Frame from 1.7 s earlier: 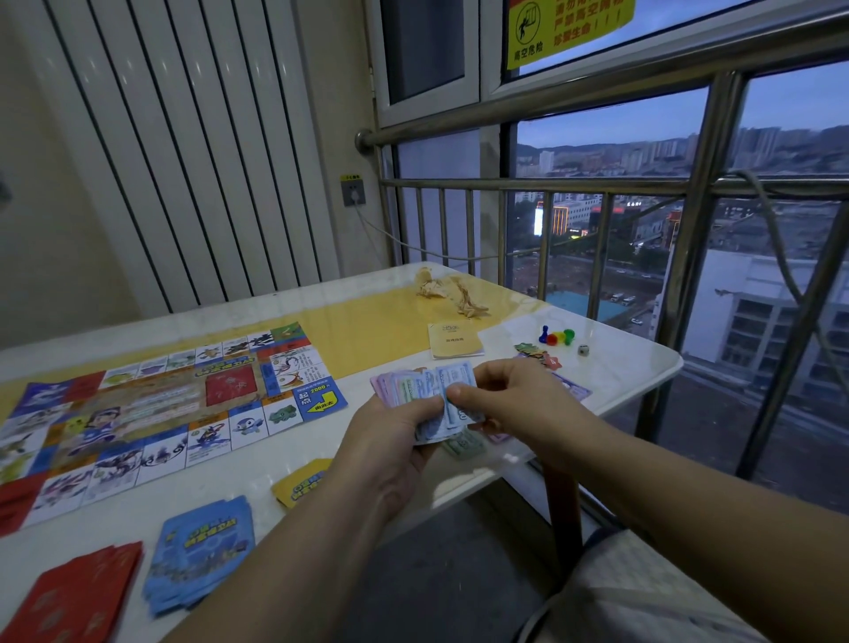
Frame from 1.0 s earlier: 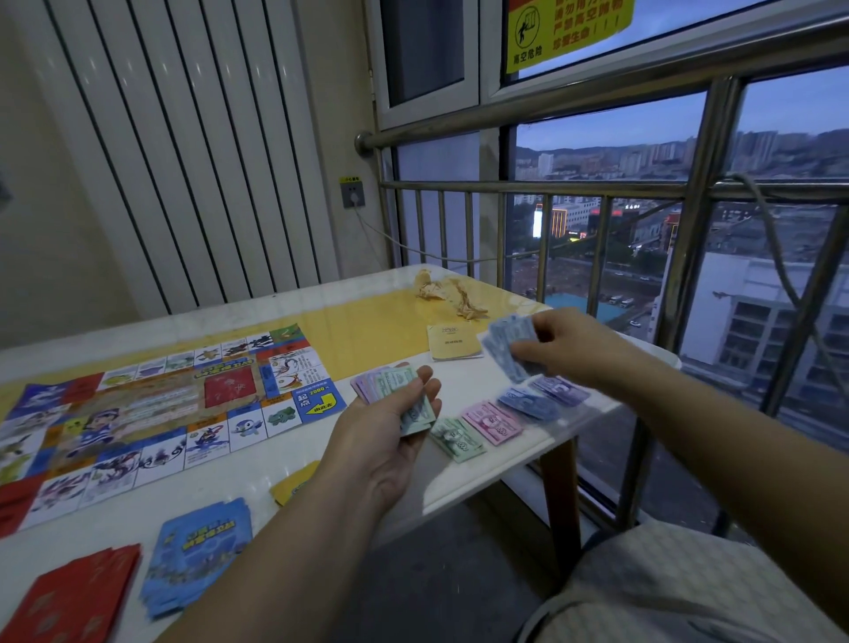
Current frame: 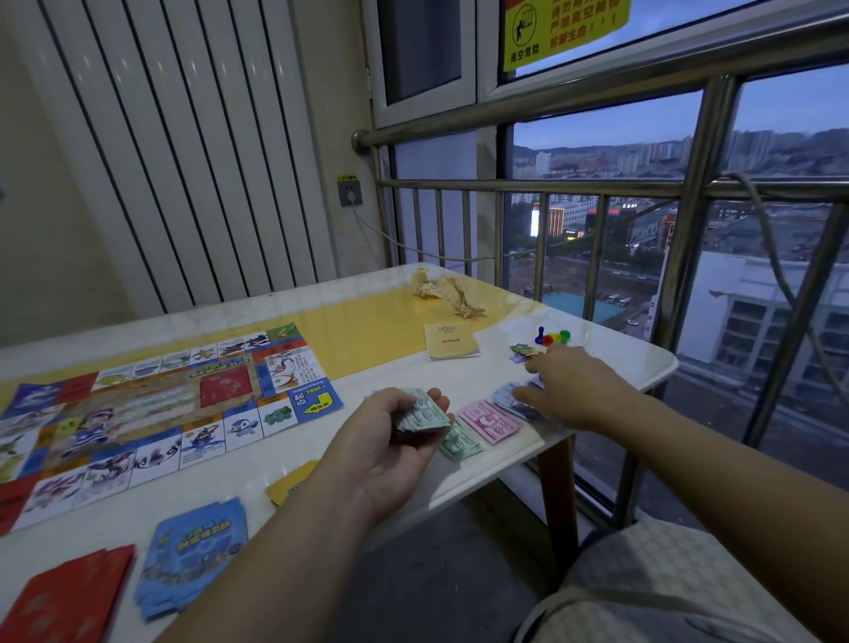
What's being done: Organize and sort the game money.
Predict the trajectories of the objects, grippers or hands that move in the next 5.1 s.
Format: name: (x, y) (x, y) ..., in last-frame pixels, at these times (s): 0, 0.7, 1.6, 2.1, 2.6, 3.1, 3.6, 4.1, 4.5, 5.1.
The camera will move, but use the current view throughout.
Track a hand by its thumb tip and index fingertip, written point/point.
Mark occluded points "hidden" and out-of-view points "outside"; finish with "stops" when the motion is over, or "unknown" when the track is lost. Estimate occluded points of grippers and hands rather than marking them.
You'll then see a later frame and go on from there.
stack of mixed game money: (419, 414) (394, 400) (396, 402) (394, 397) (400, 411) (415, 401) (423, 394) (427, 398) (418, 405) (415, 400)
green game bills: hidden (445, 395) (457, 443) stops
pink game bills: hidden hidden (422, 405) (448, 397) (481, 399) (487, 410) (494, 423) (494, 423) hidden hidden
purple game bill: hidden hidden hidden hidden hidden (440, 408) (554, 341) (561, 388) stops
pink game bill: hidden hidden hidden hidden hidden hidden (450, 395) (459, 398) (484, 388) (485, 400)
left hand: (424, 402)/(439, 391) (431, 402)/(422, 388) (428, 405)/(431, 387) (436, 397)/(434, 385) (408, 388)/(418, 393) (449, 401)/(451, 390) (449, 400)/(448, 391) (459, 405)/(456, 394) (431, 395)/(443, 386) (442, 404)/(447, 391)
right hand: (508, 382)/(525, 370) (431, 381)/(440, 398) (417, 390)/(429, 392) (440, 385)/(439, 393) (474, 390)/(472, 373) (437, 399)/(456, 403) (549, 330)/(545, 344) (511, 341)/(522, 350) (479, 379)/(480, 372) (436, 403)/(454, 409)

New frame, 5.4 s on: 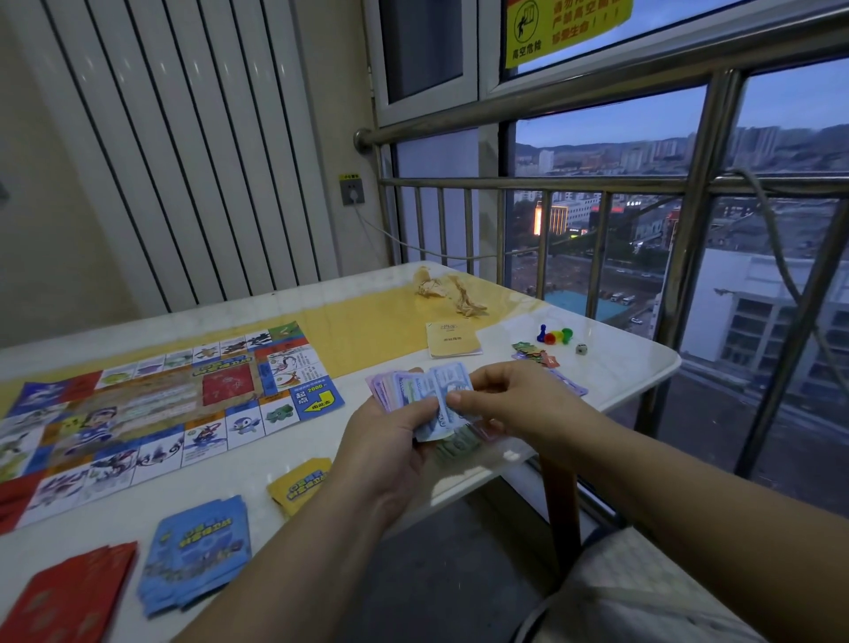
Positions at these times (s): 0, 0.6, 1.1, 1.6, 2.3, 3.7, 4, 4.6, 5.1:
stack of mixed game money: (406, 394) (406, 398) (404, 402) (415, 412) (354, 405) (444, 395) (440, 398) (399, 395) (380, 399)
blue game bills: (448, 398) (496, 348) (514, 392) hidden hidden hidden hidden hidden hidden
green game bill: hidden (419, 402) (417, 406) (426, 413) (448, 435) hidden hidden hidden hidden
blue game bill: hidden hidden hidden hidden hidden (499, 367) (520, 396) hidden hidden
green game bill: hidden hidden hidden hidden hidden hidden (455, 404) (438, 395) (426, 392)
left hand: (437, 395)/(435, 377) (431, 391)/(434, 375) (426, 398)/(428, 379) (423, 408)/(441, 401) (381, 402)/(382, 390) (479, 377)/(482, 383) (455, 405)/(471, 393) (423, 404)/(435, 389) (403, 398)/(411, 387)
right hand: (443, 394)/(447, 401) (499, 354)/(496, 348) (505, 399)/(514, 383) (443, 369)/(450, 369) (426, 406)/(432, 387) (497, 357)/(495, 351) (522, 383)/(519, 367) (423, 382)/(434, 390) (417, 378)/(421, 385)

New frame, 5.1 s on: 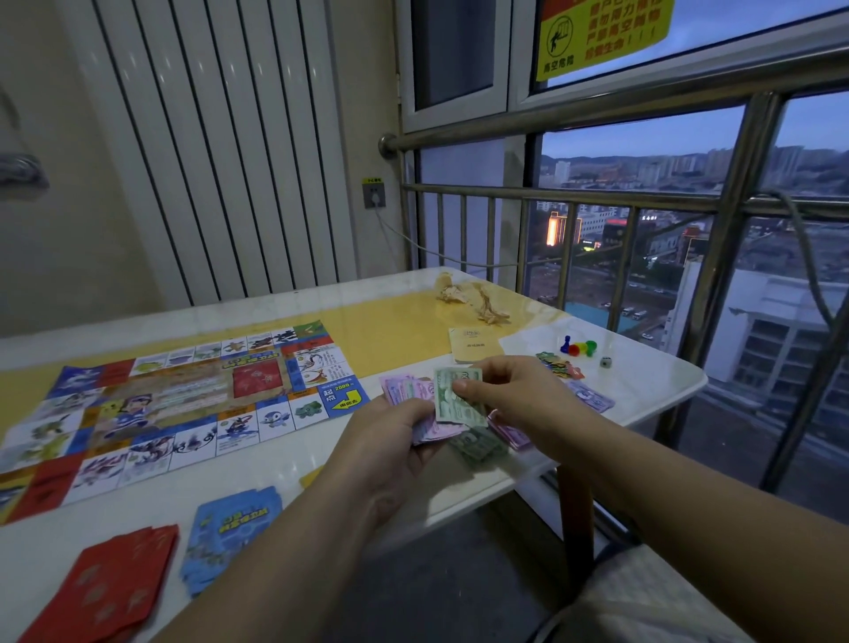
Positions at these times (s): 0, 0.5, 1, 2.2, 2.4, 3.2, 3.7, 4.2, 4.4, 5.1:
stack of mixed game money: (414, 400) (399, 406) (433, 409) (462, 411) (461, 408) (415, 407) (427, 415) (443, 412) (442, 414) (457, 415)
green game bill: (460, 396) (476, 445) (476, 445) hidden hidden hidden hidden hidden hidden hidden
pink game bill: hidden (414, 409) (520, 411) (525, 427) hidden hidden hidden hidden hidden hidden
blue game bill: hidden hidden (448, 412) (557, 414) stops
green game bill: hidden hidden hidden (482, 415) (496, 410) (481, 444) stops
pink game bill: hidden hidden hidden hidden hidden (433, 405) (507, 397) (512, 406) (513, 410) (521, 426)
purple game bill: hidden hidden hidden hidden hidden hidden (434, 419) (464, 419) (463, 415) (581, 394)
left hand: (436, 401)/(445, 390) (423, 409)/(419, 399) (448, 413)/(451, 402) (485, 422)/(493, 412) (497, 416)/(501, 397) (442, 407)/(441, 392) (441, 417)/(453, 401) (479, 415)/(488, 404) (476, 407)/(484, 407) (483, 418)/(491, 410)
right hand: (450, 381)/(454, 389) (456, 383)/(460, 366) (501, 397)/(505, 386) (521, 357)/(525, 362) (481, 398)/(498, 401) (443, 388)/(455, 398) (507, 389)/(507, 374) (459, 412)/(474, 416) (465, 414)/(474, 409) (582, 372)/(591, 359)

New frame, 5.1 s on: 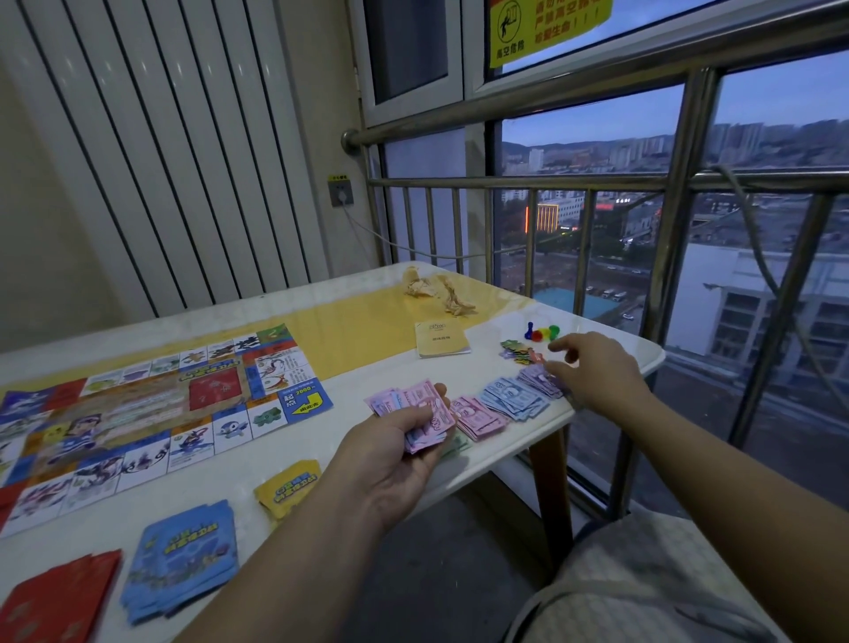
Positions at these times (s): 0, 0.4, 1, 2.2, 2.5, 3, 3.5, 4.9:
stack of mixed game money: (413, 411) (406, 407) (386, 419) (394, 414) (408, 407) (383, 402) (373, 402) (385, 394)
pink game bill: (427, 410) (435, 404) (470, 409) (473, 417) hidden hidden hidden hidden
blue game bill: hidden hidden (399, 422) (510, 397) hidden hidden hidden hidden
pink game bills: hidden hidden hidden (407, 418) (430, 408) (440, 390) (451, 378) hidden
left hand: (438, 412)/(446, 403) (438, 406)/(440, 389) (393, 421)/(408, 405) (415, 416)/(424, 399) (441, 407)/(445, 393) (416, 409)/(425, 398) (412, 397)/(411, 394) (407, 390)/(424, 381)
right hand: (542, 358)/(551, 344) (422, 380)/(430, 393) (463, 379)/(463, 374) (503, 370)/(508, 354) (432, 370)/(445, 387) (436, 378)/(438, 386) (444, 360)/(446, 369) (425, 376)/(416, 397)

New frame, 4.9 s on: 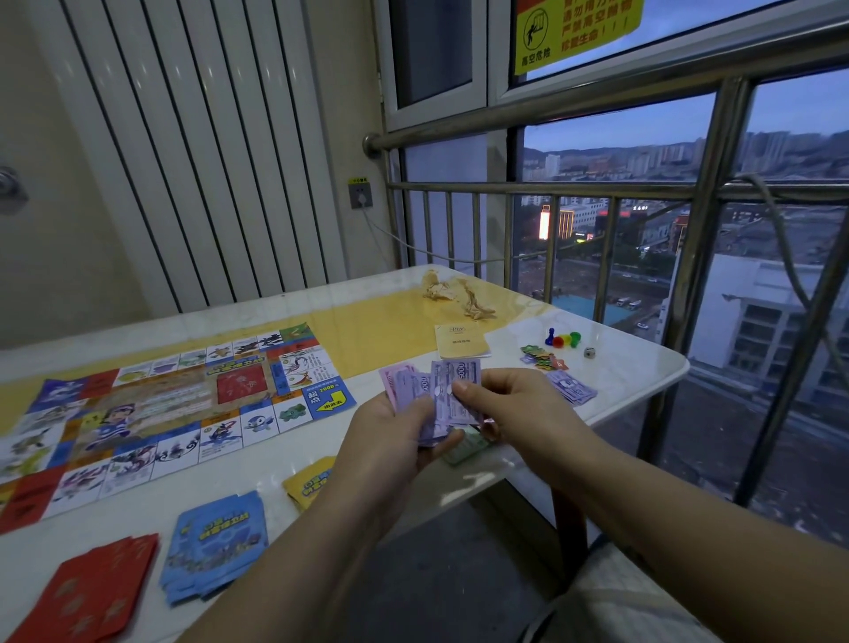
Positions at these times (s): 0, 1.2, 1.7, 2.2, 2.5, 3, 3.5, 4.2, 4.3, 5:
stack of mixed game money: (413, 394) (391, 395) (389, 393) (412, 405) (419, 397) (431, 396) (428, 409) (434, 401) (433, 402) (426, 411)
purple game bills: (458, 388) (447, 392) (454, 388) (530, 344) (560, 378) (584, 387) hidden hidden hidden hidden
blue game bill: hidden hidden hidden hidden hidden (463, 391) (529, 396) (532, 399) (533, 400) (538, 405)
purple game bills: hidden hidden hidden hidden hidden hidden hidden (474, 388) (472, 396) (564, 367)
left hand: (434, 391)/(451, 382) (419, 393)/(424, 384) (427, 387)/(424, 391) (430, 376)/(446, 388) (436, 400)/(455, 386) (468, 403)/(472, 387) (443, 408)/(458, 399) (472, 403)/(478, 385) (477, 405)/(478, 386) (445, 410)/(458, 396)
right hand: (452, 377)/(442, 398) (439, 385)/(422, 391) (448, 376)/(428, 378) (532, 331)/(526, 314) (564, 361)/(558, 348) (446, 386)/(461, 397) (525, 372)/(529, 359) (471, 389)/(466, 387) (466, 395)/(455, 391) (566, 361)/(564, 366)

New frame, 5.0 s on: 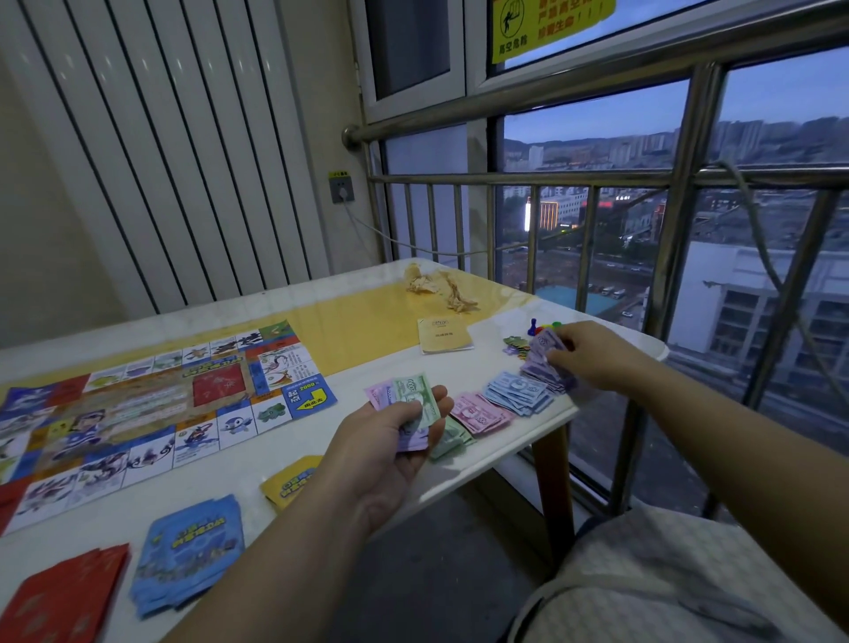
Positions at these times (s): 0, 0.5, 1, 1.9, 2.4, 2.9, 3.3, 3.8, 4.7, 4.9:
stack of mixed game money: (406, 406) (412, 403) (352, 415) (383, 415) (386, 412) (364, 405) (352, 411) (340, 410) (358, 399) (355, 400)
purple game bills: (545, 357) (546, 366) (547, 378) (547, 378) (547, 378) (547, 378) (547, 378) (547, 378) (547, 378) hidden
green game bill: (417, 407) (434, 398) (432, 421) hidden hidden hidden hidden hidden hidden (434, 434)
purple game bills: hidden hidden hidden (422, 408) (424, 398) (412, 402) (409, 411) (404, 405) (400, 390) (482, 338)
left hand: (425, 404)/(439, 390) (445, 404)/(450, 388) (375, 407)/(388, 385) (409, 411)/(422, 395) (397, 408)/(416, 391) (390, 400)/(399, 383) (376, 405)/(390, 391) (371, 396)/(379, 377) (390, 390)/(400, 389) (394, 379)/(401, 373)
right hand: (548, 350)/(546, 356) (432, 379)/(445, 397) (425, 399)/(426, 376) (415, 398)/(410, 410) (421, 389)/(411, 397) (403, 386)/(386, 395) (399, 398)/(386, 405) (403, 398)/(386, 396) (400, 387)/(386, 334) (477, 325)/(475, 288)

